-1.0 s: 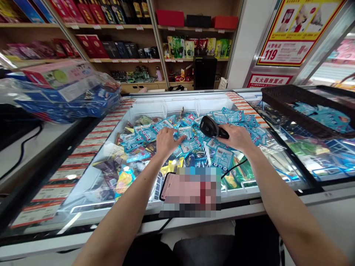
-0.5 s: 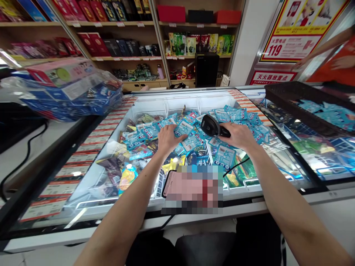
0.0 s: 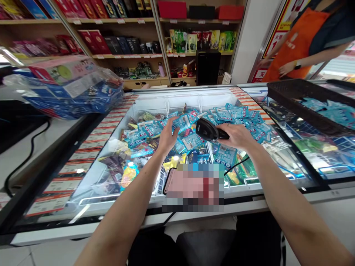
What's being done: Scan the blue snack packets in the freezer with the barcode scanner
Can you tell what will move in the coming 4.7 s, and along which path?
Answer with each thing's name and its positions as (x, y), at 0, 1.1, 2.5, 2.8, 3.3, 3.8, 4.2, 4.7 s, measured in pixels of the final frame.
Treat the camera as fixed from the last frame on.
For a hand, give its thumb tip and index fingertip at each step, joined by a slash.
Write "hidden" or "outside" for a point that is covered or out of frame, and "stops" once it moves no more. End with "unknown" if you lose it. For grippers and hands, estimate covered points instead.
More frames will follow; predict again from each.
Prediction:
blue snack packet: (182, 124) (184, 124) (159, 128) stops
blue snack packet: (192, 141) (192, 141) (192, 141) (192, 141) (191, 139) (182, 125) (184, 124) (185, 125)
left hand: (179, 128)/(179, 118) (179, 129)/(178, 118) (175, 128)/(176, 125) (193, 140)/(194, 132) (194, 143)/(194, 130) (179, 126)/(173, 122) (180, 128)/(178, 124) (180, 128)/(177, 125)

